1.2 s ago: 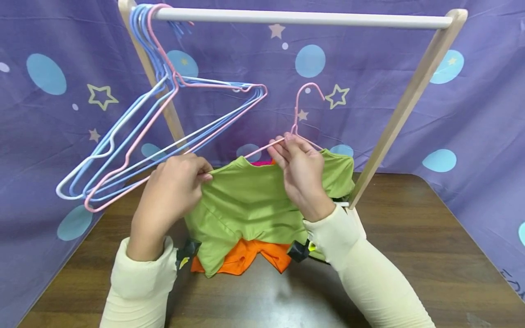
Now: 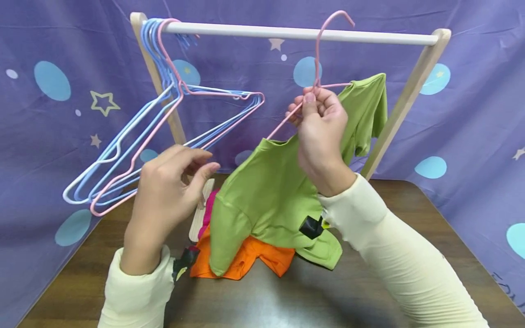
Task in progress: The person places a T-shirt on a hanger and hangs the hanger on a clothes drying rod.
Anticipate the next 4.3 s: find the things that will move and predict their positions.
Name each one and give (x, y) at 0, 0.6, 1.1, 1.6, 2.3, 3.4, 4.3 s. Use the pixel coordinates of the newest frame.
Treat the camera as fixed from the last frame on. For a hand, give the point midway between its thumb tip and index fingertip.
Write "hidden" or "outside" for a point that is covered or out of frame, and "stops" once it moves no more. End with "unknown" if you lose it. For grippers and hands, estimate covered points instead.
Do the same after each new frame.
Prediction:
green T-shirt: (283, 187) (317, 182) (331, 187) (333, 192) (349, 198) (356, 201) (352, 203)
pink hanger: (316, 91) (340, 74) (366, 81) (379, 89) (387, 95) (394, 98) (405, 75)
left hand: (208, 162) (152, 137) (140, 136) (129, 135) (131, 136) (130, 136) (138, 141)
right hand: (300, 92) (324, 75) (348, 84) (365, 92) (371, 100) (383, 105) (366, 96)

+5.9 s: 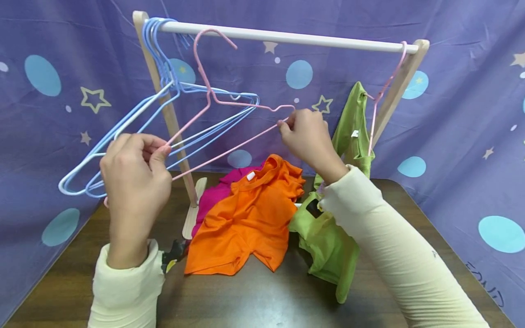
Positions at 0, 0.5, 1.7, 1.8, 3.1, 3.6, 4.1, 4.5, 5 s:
pink hanger: (209, 123) (217, 140) (209, 151) (207, 151) (214, 146) (208, 146) (212, 146) (213, 149) (216, 149)
left hand: (158, 145) (160, 159) (151, 168) (149, 168) (161, 166) (156, 163) (156, 163) (158, 165) (162, 165)
right hand: (280, 130) (275, 145) (268, 165) (268, 167) (273, 146) (274, 147) (267, 144) (271, 147) (266, 148)

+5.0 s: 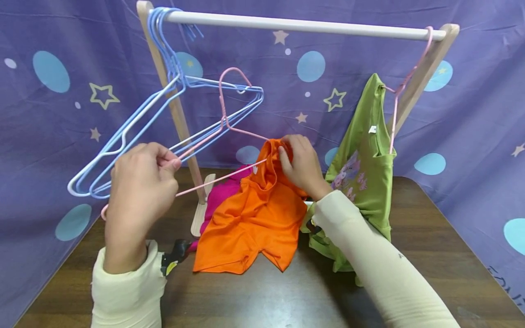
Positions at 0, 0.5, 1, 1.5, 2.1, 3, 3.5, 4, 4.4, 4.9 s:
pink hanger: (223, 146) (231, 147) (237, 149) (244, 149) (246, 148) (250, 150) (254, 150) (260, 152) (264, 152) (275, 149)
left hand: (168, 162) (174, 162) (181, 162) (188, 163) (191, 160) (197, 161) (202, 164) (206, 164) (214, 160) (253, 191)
right hand: (275, 145) (271, 143) (266, 142) (267, 142) (262, 139) (260, 139) (258, 140) (261, 143) (266, 146) (277, 146)

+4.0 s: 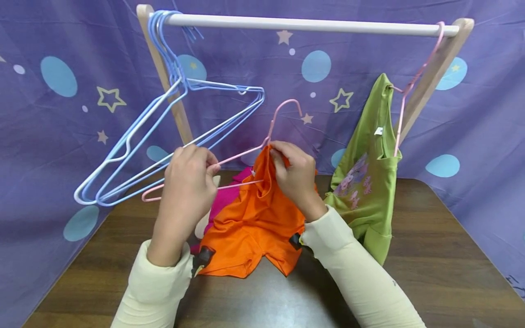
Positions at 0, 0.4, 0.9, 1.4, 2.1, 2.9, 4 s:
pink hanger: (262, 155) (267, 155) (278, 151) (286, 148) (300, 143) (309, 140) (312, 140)
orange T-shirt: (260, 217) (260, 217) (265, 219) (270, 220) (276, 215) (270, 216) (271, 217)
left hand: (208, 167) (216, 163) (256, 194) (261, 198) (260, 210) (250, 200) (261, 208)
right hand: (264, 145) (269, 148) (280, 148) (289, 143) (302, 139) (312, 138) (315, 137)

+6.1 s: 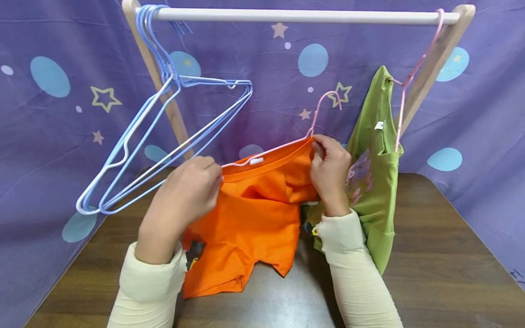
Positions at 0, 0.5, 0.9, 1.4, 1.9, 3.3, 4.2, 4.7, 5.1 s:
pink hanger: (307, 139) (299, 142) (307, 139) (314, 137) (317, 136) (298, 140) (287, 141) (280, 138) (277, 138)
orange T-shirt: (250, 217) (255, 218) (254, 214) (255, 210) (258, 205) (257, 203) (255, 204) (248, 202) (248, 201)
left hand: (212, 180) (231, 183) (221, 167) (218, 175) (217, 161) (219, 164) (220, 162) (210, 159) (212, 158)
right hand: (309, 140) (301, 141) (309, 139) (314, 137) (316, 136) (298, 139) (287, 140) stops

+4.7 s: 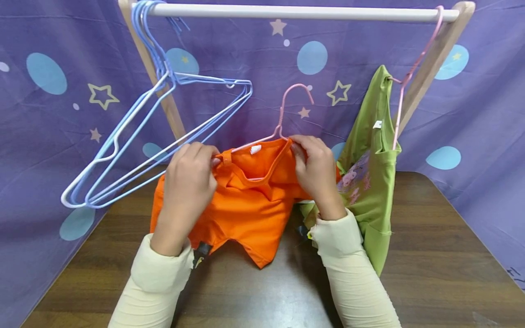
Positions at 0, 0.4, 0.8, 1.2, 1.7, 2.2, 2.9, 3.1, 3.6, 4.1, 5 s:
pink hanger: (278, 137) (276, 137) (270, 138) (265, 140) (260, 138) (256, 135) (270, 145) (275, 144) (289, 139) (300, 136) (274, 146)
left hand: (207, 157) (209, 157) (213, 155) (213, 157) (209, 156) (204, 156) (217, 161) (217, 162) (208, 164) (194, 158) (217, 166)
right hand: (285, 141) (286, 141) (281, 142) (277, 145) (280, 145) (288, 146) (272, 148) (276, 146) (288, 143) (297, 140) (276, 148)

